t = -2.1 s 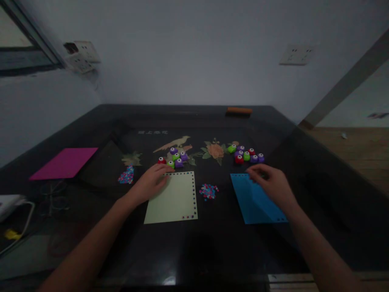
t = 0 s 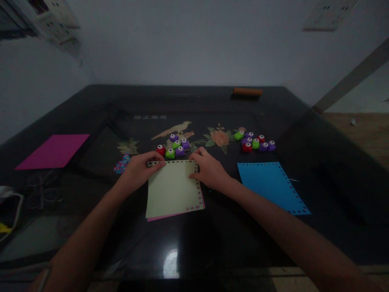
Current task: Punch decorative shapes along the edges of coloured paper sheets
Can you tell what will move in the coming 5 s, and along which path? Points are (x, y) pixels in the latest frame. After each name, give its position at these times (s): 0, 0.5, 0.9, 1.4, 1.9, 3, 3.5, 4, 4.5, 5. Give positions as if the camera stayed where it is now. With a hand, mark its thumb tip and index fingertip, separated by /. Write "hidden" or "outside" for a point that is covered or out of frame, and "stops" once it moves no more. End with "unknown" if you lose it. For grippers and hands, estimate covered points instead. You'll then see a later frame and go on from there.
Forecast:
pale green paper sheet: (174, 188) (170, 180) (181, 167) (185, 166) (183, 162) (147, 133) (126, 129) (123, 128) (141, 134) (181, 154)
purple craft punch: (180, 152) (180, 152) (180, 152) (180, 152) (180, 152) (180, 152) (180, 152) (180, 151) (204, 162) (223, 178)
left hand: (165, 163)/(163, 164) (161, 154)/(157, 155) (172, 173)/(175, 165) (179, 185)/(182, 175) (178, 181)/(180, 170) (158, 152)/(160, 149) (147, 145)/(150, 145) (145, 145)/(147, 142) (157, 151)/(159, 150) (187, 174)/(187, 175)
right hand: (192, 176)/(189, 162) (191, 166)/(198, 165) (202, 151)/(211, 151) (205, 148)/(210, 147) (207, 138)/(208, 143) (207, 137)/(206, 142) (185, 154)/(185, 150) (178, 157)/(180, 150) (197, 171)/(201, 159) (223, 179)/(216, 170)

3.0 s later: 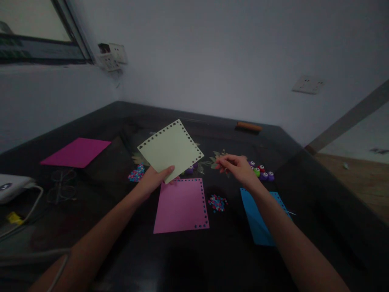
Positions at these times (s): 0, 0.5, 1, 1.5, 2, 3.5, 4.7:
pale green paper sheet: (171, 150) (158, 144) (155, 144) (168, 150) (194, 172) (202, 169) (204, 182)
purple craft punch: (190, 170) (190, 170) (189, 169) (213, 182) (230, 198) (237, 194) (236, 197)
left hand: (175, 167)/(175, 164) (167, 160)/(168, 159) (166, 159)/(166, 157) (176, 166)/(175, 165) (198, 190)/(196, 191) (212, 191)/(209, 186) (214, 203)/(215, 212)
right hand: (218, 160)/(216, 164) (194, 172)/(194, 168) (187, 174)/(189, 168) (206, 189)/(210, 179) (230, 199)/(222, 191) (236, 197)/(230, 187) (232, 202)/(233, 197)

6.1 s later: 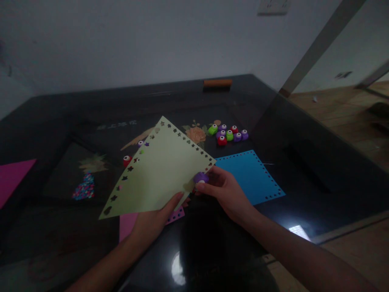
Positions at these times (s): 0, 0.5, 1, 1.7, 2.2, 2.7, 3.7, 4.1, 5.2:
pale green paper sheet: (160, 172) (160, 172) (160, 172) (160, 172) (160, 172) (160, 173) (155, 167) (146, 161) (146, 156)
left hand: (180, 193)/(183, 194) (181, 194)/(182, 194) (180, 194)/(181, 194) (181, 194)/(183, 193) (181, 194)/(180, 195) (180, 195)/(181, 194) (179, 191)/(181, 194) (171, 185)/(167, 176) (167, 181)/(172, 182)
right hand: (195, 186)/(198, 176) (194, 186)/(199, 177) (194, 187)/(198, 176) (194, 185)/(197, 174) (195, 185)/(197, 173) (194, 183)/(196, 171) (192, 187)/(194, 176) (194, 178)/(190, 172) (194, 178)/(189, 178)

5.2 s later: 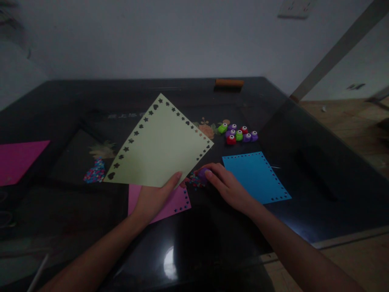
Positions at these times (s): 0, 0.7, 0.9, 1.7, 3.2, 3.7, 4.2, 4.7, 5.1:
pale green paper sheet: (160, 146) (160, 145) (161, 145) (160, 148) (178, 156) (180, 155) (213, 172) (213, 173) (217, 174)
purple craft punch: (204, 174) (201, 185) (201, 185) (213, 170) (240, 143) stops
left hand: (178, 172)/(182, 174) (178, 173)/(183, 177) (179, 173)/(184, 178) (178, 173)/(177, 165) (185, 180)/(185, 184) (189, 179)/(189, 175) (212, 201)/(210, 189) (211, 197)/(210, 190) (204, 185)/(197, 199)
right hand: (204, 172)/(198, 172) (197, 190)/(193, 184) (198, 192)/(193, 184) (206, 182)/(205, 163) (239, 147)/(238, 140) (243, 147)/(241, 138) (245, 157)/(240, 158) (237, 165)/(238, 166) (237, 165)/(237, 165)

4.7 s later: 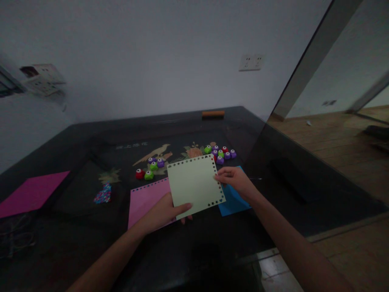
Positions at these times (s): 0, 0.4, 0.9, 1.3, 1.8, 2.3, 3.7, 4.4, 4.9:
pale green paper sheet: (196, 186) (198, 185) (217, 177) (241, 178) (236, 188) (235, 188) stops
left hand: (192, 204)/(195, 200) (186, 194)/(183, 207) (192, 192)/(196, 193) (209, 192)/(214, 188) (211, 197)/(216, 188) (217, 201)/(215, 186) (216, 202)/(215, 186) (195, 190)/(200, 177) (142, 187)/(146, 182)
right hand: (213, 178)/(216, 179) (214, 178)/(215, 178) (229, 167)/(231, 164) (248, 171)/(250, 167) (243, 177)/(245, 171) (244, 178)/(244, 171) (247, 178)/(245, 171) (247, 176)/(246, 171) (249, 172)/(249, 170)

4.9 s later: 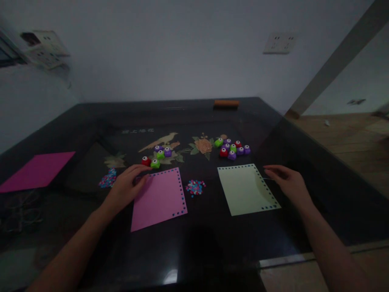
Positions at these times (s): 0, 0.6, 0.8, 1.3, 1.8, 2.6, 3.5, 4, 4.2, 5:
light pink punched paper sheet: (159, 197) (159, 197) (159, 197) (159, 197) (158, 197) (155, 197) (196, 167) (201, 167) (200, 167) (208, 156)
left hand: (149, 177)/(153, 171) (154, 194)/(151, 171) (153, 194)/(152, 171) (154, 194)/(152, 172) (154, 194)/(152, 174) (150, 183)/(147, 171) (181, 176)/(176, 186) (185, 178)/(181, 191) (183, 178)/(181, 192) (155, 167)/(154, 161)
right hand: (266, 171)/(264, 169) (180, 180)/(178, 172) (172, 186)/(172, 167) (173, 184)/(172, 171) (173, 186)/(175, 171) (169, 181)/(175, 179) (211, 165)/(210, 160) (210, 180)/(211, 180) (209, 183)/(209, 181) (211, 172)/(215, 176)

